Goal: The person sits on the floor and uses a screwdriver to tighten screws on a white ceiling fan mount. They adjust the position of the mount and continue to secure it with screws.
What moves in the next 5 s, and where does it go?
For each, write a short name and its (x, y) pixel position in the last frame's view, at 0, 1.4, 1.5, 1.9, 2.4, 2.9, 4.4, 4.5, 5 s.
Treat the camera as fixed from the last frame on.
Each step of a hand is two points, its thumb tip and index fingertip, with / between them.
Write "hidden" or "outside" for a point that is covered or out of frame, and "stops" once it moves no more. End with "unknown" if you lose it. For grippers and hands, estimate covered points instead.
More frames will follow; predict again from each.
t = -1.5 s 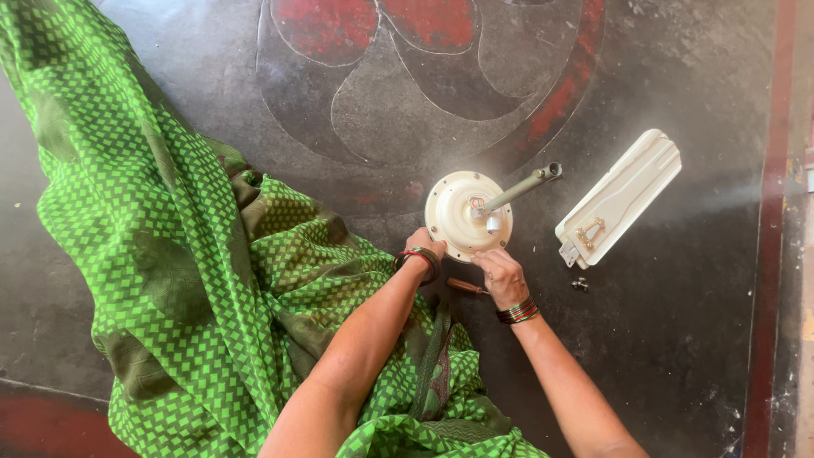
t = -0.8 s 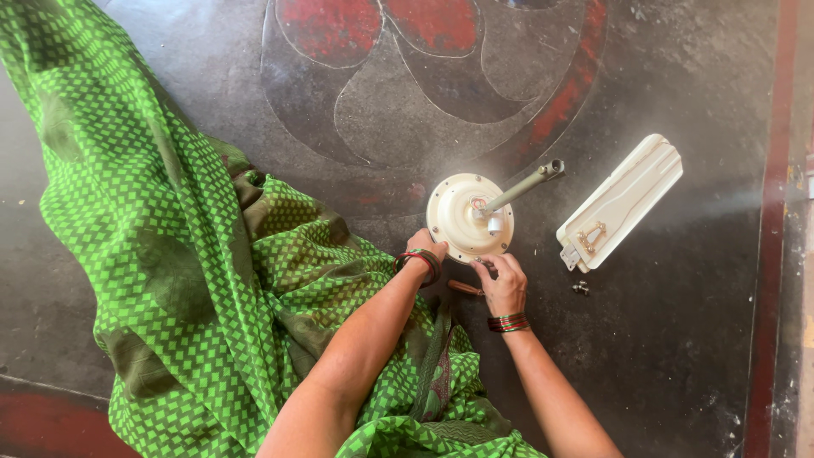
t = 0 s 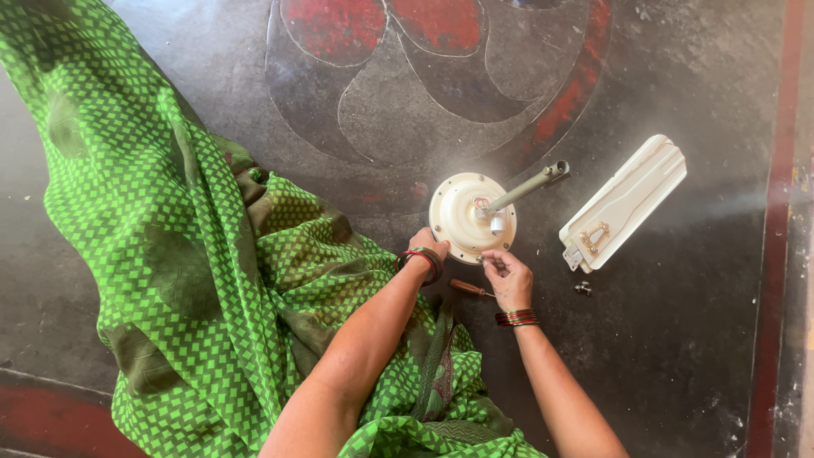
left hand: (447, 242)/(439, 238) (452, 248)/(449, 253) stops

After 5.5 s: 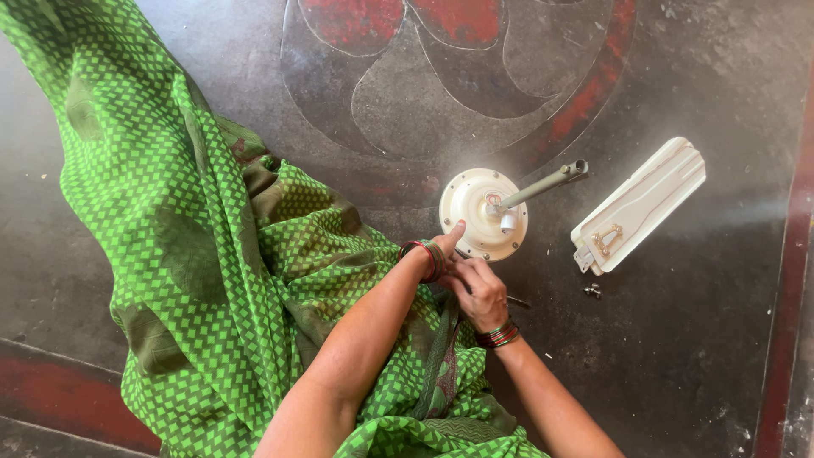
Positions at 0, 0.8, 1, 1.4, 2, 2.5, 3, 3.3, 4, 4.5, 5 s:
small metal screw: hidden hidden hidden (463, 272) (471, 261) (469, 251) (464, 254) (465, 253) (468, 251) (471, 252) (473, 254)
left hand: (461, 220)/(462, 260) (460, 231)/(461, 263) (460, 266)/(462, 275) (459, 269)/(461, 269) (460, 261)/(456, 261) (454, 239)/(448, 248) (453, 238)/(449, 249) (454, 238)/(448, 249) (452, 240)/(448, 250) (452, 240)/(447, 249) (447, 244)/(444, 248)
right hand: (450, 278)/(455, 266) (461, 269)/(465, 262) (463, 269)/(464, 262) (465, 272)/(463, 262) (474, 263)/(476, 254) (471, 256)/(471, 247) (464, 254)/(472, 250) (460, 254)/(472, 248) (468, 253)/(475, 248) (472, 253)/(481, 244) (493, 301)/(495, 284)

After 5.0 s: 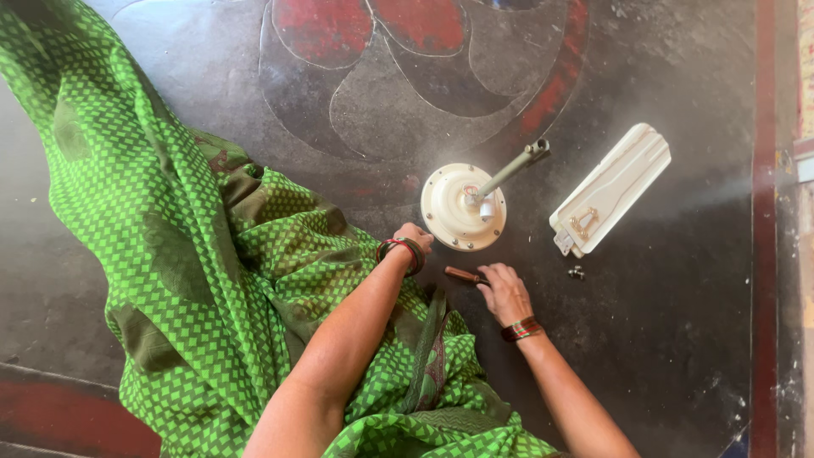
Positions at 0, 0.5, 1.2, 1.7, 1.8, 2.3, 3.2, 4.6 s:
screwdriver with brown handle: (468, 276) (476, 270) (501, 241) (497, 240) (496, 240) (491, 240) (489, 232) (496, 231)
right hand: (480, 286)/(481, 269) (478, 282)/(476, 264) (496, 245)/(502, 231) (493, 246)/(495, 233) (492, 246)/(494, 234) (484, 242)/(492, 231) (496, 231)/(505, 203) (490, 233)/(505, 224)

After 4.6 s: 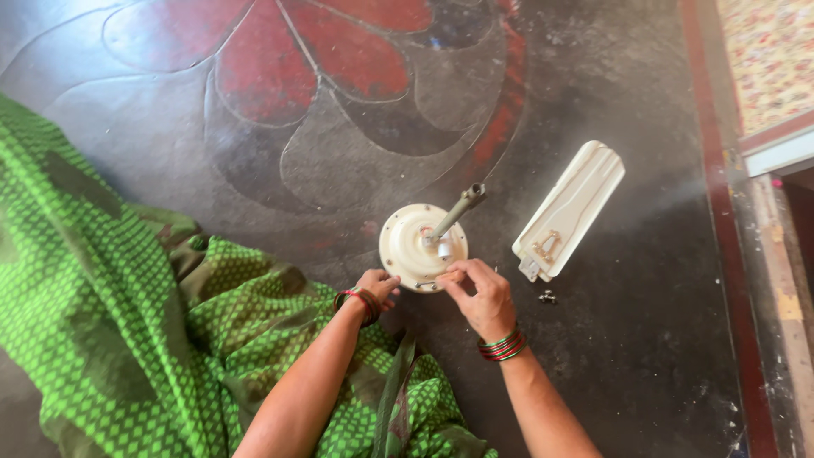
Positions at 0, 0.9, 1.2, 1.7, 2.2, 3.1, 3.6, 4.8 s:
right hand: (441, 280)/(453, 270) (461, 273)/(454, 243) (448, 275)/(460, 266) (448, 273)/(453, 253) (446, 277)/(455, 264) (453, 280)/(442, 258) (442, 276)/(454, 261) (439, 273)/(445, 256)

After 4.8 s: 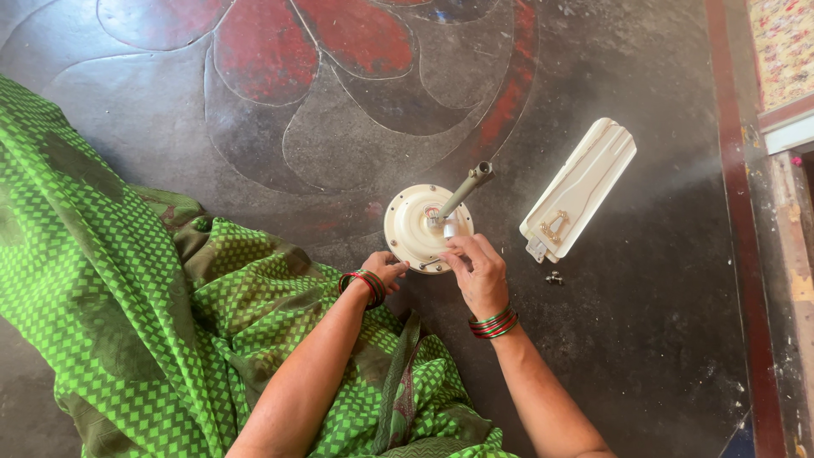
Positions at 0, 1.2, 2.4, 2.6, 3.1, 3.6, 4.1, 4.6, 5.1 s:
right hand: (442, 253)/(448, 236) (458, 256)/(448, 229) (452, 252)/(451, 235) (438, 257)/(459, 255) (442, 254)/(446, 236) (437, 263)/(444, 248) (436, 254)/(440, 239) (443, 261)/(431, 238) (431, 254)/(448, 245)

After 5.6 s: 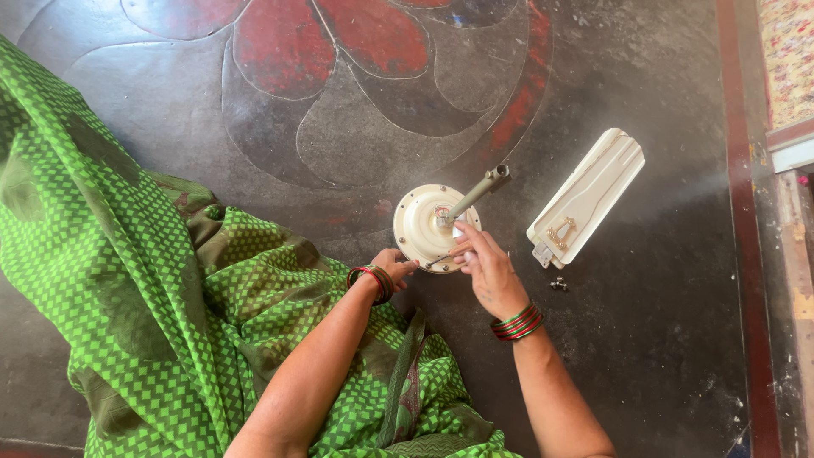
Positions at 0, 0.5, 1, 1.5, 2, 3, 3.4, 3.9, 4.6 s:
screwdriver with brown handle: (454, 253) (456, 254) (452, 258) (446, 265) (452, 267) (469, 265) stops
right hand: (468, 252)/(455, 223) (453, 252)/(463, 243) (457, 260)/(456, 249) (441, 265)/(450, 259) (456, 264)/(460, 257) (477, 268)/(475, 257) stops

